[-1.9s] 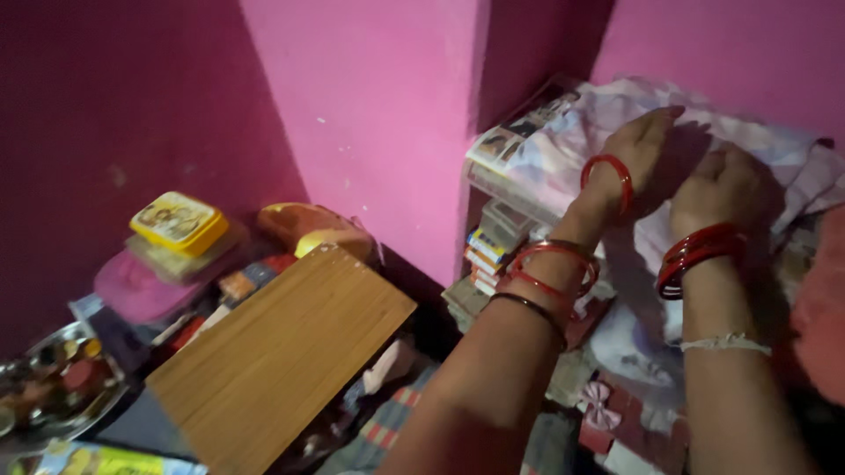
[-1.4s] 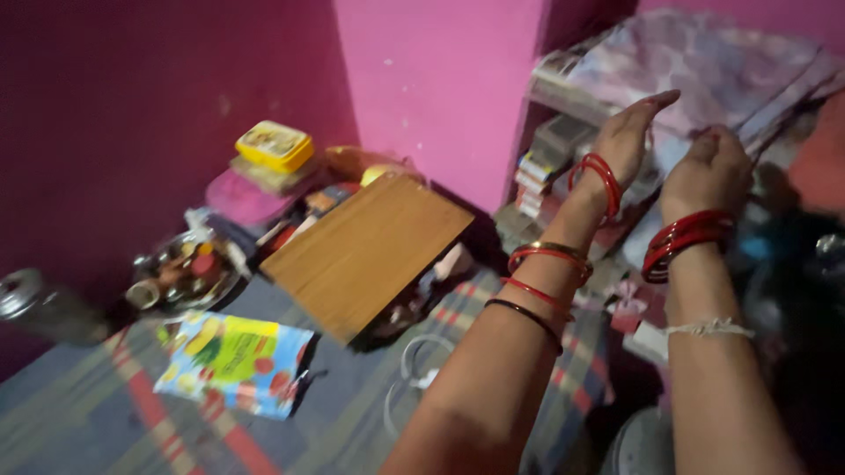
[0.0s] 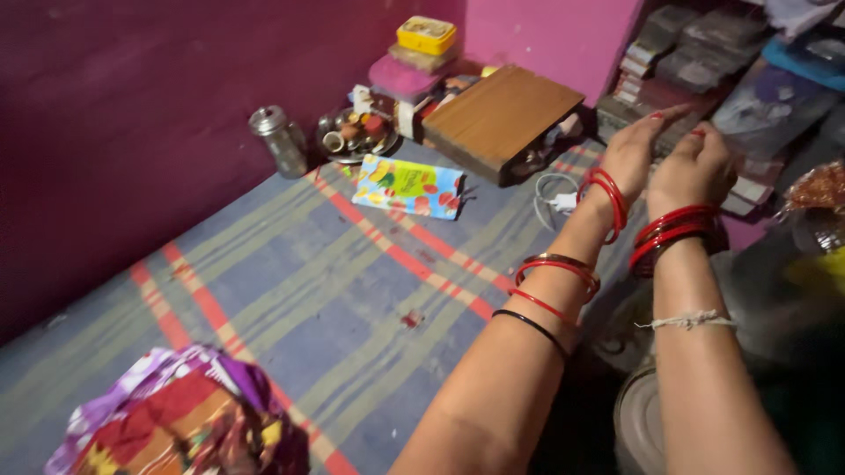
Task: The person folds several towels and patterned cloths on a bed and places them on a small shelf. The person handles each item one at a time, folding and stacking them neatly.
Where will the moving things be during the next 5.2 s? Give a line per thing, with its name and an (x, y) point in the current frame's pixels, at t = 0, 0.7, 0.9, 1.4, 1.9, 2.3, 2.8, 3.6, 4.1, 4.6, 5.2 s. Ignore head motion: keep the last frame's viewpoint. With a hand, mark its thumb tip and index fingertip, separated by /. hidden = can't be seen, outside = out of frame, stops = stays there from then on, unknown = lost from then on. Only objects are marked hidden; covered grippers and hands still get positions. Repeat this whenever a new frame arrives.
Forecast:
red, orange and brown patterned cloth: (185, 433) (185, 433) (185, 433) (185, 433) (185, 433) (185, 433) (210, 441) (203, 459) (237, 443) (374, 441) (512, 383)
left hand: (656, 118)/(682, 112) (500, 183)/(530, 169) (443, 215)/(474, 200) (339, 303)/(369, 285) (266, 350)/(298, 330) (232, 369)/(262, 354) (201, 410)/(212, 385) (180, 465)/(141, 427) (187, 441)/(177, 415) (333, 427)/(311, 393) (502, 352)/(470, 316)
right hand: (696, 134)/(695, 127) (541, 206)/(544, 190) (478, 237)/(483, 224) (349, 342)/(363, 323) (264, 404)/(286, 377) (224, 426)/(246, 405) (193, 444)/(243, 426) outside/(232, 442) (248, 442)/(260, 417) (393, 441)/(405, 400) (541, 382)/(551, 346)

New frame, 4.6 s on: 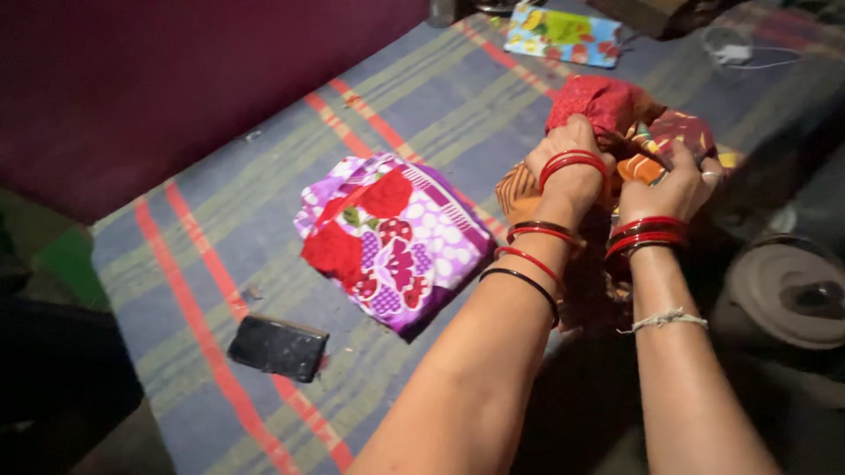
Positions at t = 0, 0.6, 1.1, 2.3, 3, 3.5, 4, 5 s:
red, orange and brown patterned cloth: (621, 185) (778, 139) (832, 65) outside outside outside outside outside
left hand: (603, 159)/(577, 137) (771, 110)/(738, 83) (828, 44)/(789, 23) outside outside outside outside outside
right hand: (646, 181)/(671, 143) (808, 133)/(833, 99) outside outside outside outside outside outside

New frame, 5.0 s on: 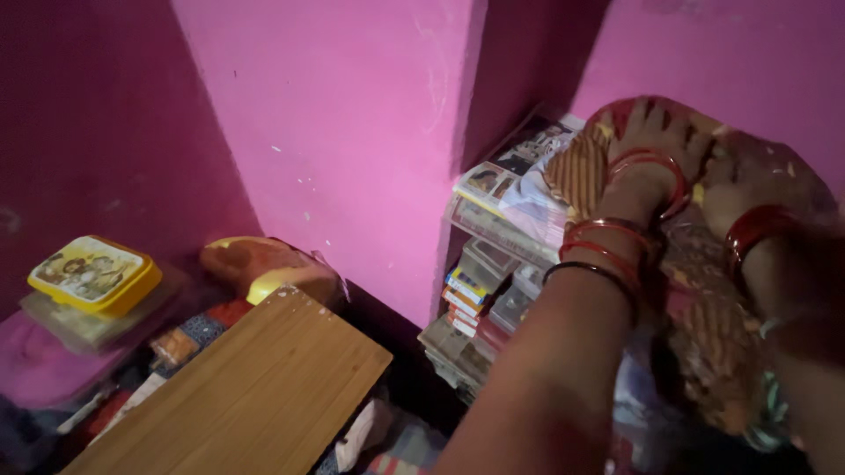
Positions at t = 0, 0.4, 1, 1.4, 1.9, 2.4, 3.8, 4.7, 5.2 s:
red, orange and brown patterned cloth: (689, 224) (684, 201) stops
left hand: (704, 155)/(699, 128) (671, 108)/(678, 101) (638, 244)/(663, 216) (646, 438)/(672, 383) outside unknown
right hand: (720, 163)/(719, 148) (806, 167)/(792, 165) (810, 322)/(777, 296) outside outside unknown

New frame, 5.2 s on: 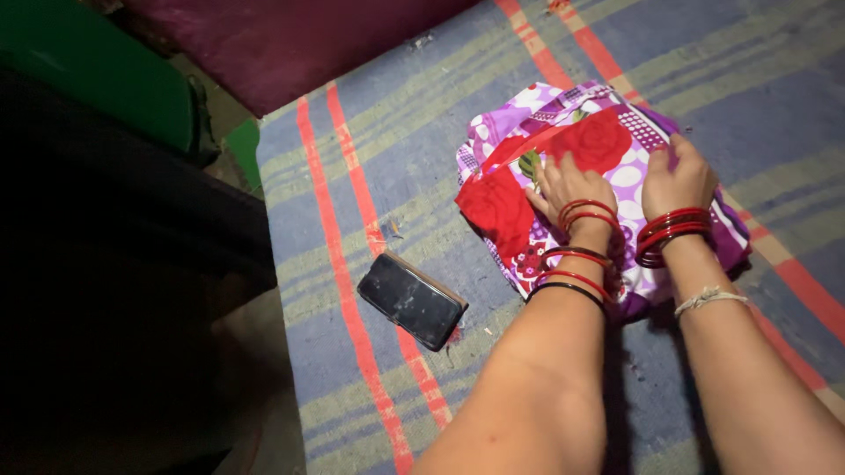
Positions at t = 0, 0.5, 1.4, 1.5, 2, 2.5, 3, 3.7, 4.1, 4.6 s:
purple and white cloth with red roses: (597, 198) (602, 204) (599, 204) (603, 201) (667, 191) outside outside outside outside outside
left hand: (586, 173)/(567, 155) (571, 197)/(537, 168) (577, 191)/(514, 157) (593, 187)/(534, 153) (681, 186)/(635, 132) outside outside outside outside unknown
right hand: (662, 148)/(674, 137) (614, 189)/(638, 157) (600, 202)/(678, 152) (606, 200)/(671, 164) (681, 205)/(732, 194) outside outside outside unknown

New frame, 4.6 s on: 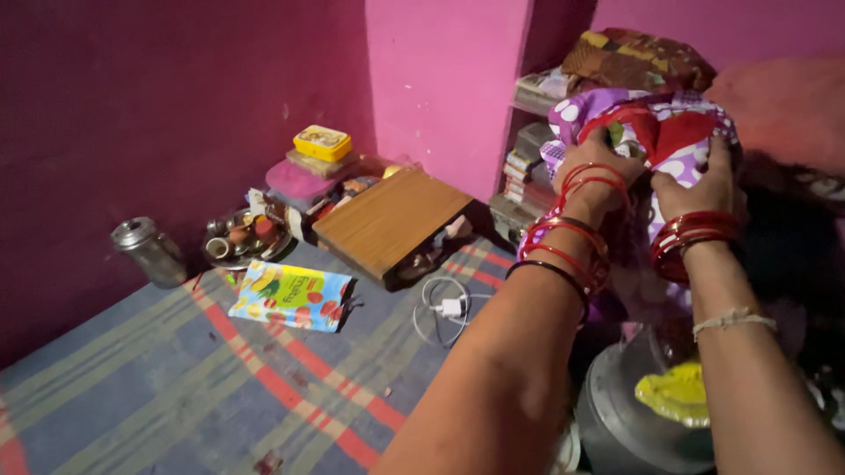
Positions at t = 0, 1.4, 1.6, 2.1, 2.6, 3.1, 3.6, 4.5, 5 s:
purple and white cloth with red roses: (643, 185) (655, 56) (654, 58) (648, 83) (651, 93) (650, 77) (639, 64) (646, 73) (643, 78)
left hand: (644, 162)/(606, 135) (659, 10)/outside (651, 33)/(640, 9) (646, 52)/(643, 37) (648, 63)/(644, 52) (667, 20)/(673, 19) (654, 68)/(649, 57) (634, 83)/(642, 71) (643, 55)/(630, 32)
right hand: (656, 180)/(720, 133) (677, 35)/(717, 7) (678, 48)/(718, 22) (674, 70)/(684, 69) (672, 81)/(681, 90) (699, 42)/(709, 38) (663, 68)/(679, 55) (638, 84)/(656, 74) (650, 60)/(667, 47)

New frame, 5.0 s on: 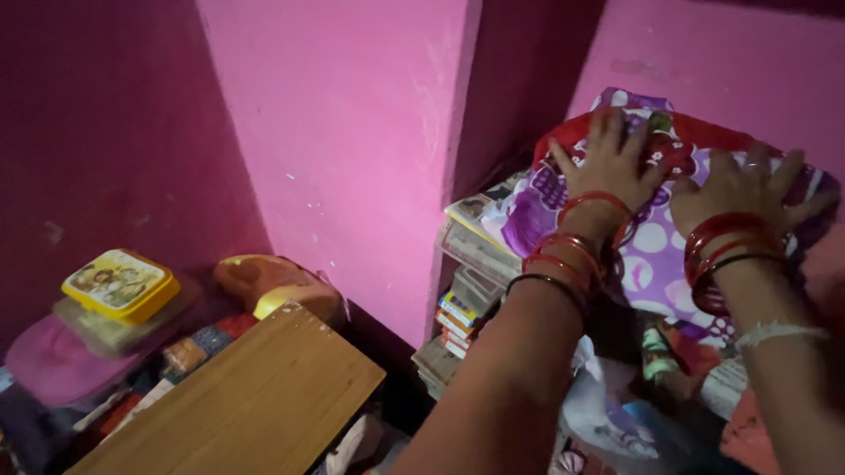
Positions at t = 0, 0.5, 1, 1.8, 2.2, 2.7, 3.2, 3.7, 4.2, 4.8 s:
purple and white cloth with red roses: (667, 205) (666, 213) (675, 222) (670, 221) (671, 229) (672, 223) (654, 193) (667, 190) (680, 193) (668, 190)
left hand: (668, 165)/(643, 117) (701, 181)/(668, 129) (703, 176)/(680, 130) (670, 152)/(681, 107) (702, 159)/(655, 185) (694, 166)/(674, 119) (656, 267)/(666, 207) (643, 274)/(689, 231) (685, 230)/(716, 194) (606, 238)/(655, 191)
right hand: (682, 179)/(711, 152) (696, 187)/(718, 174) (699, 190)/(718, 192) (711, 207)/(709, 211) (725, 198)/(730, 207) (725, 186)/(746, 179) (665, 248)/(680, 201) (634, 326)/(704, 219) (696, 283)/(728, 211) (662, 308)/(694, 207)

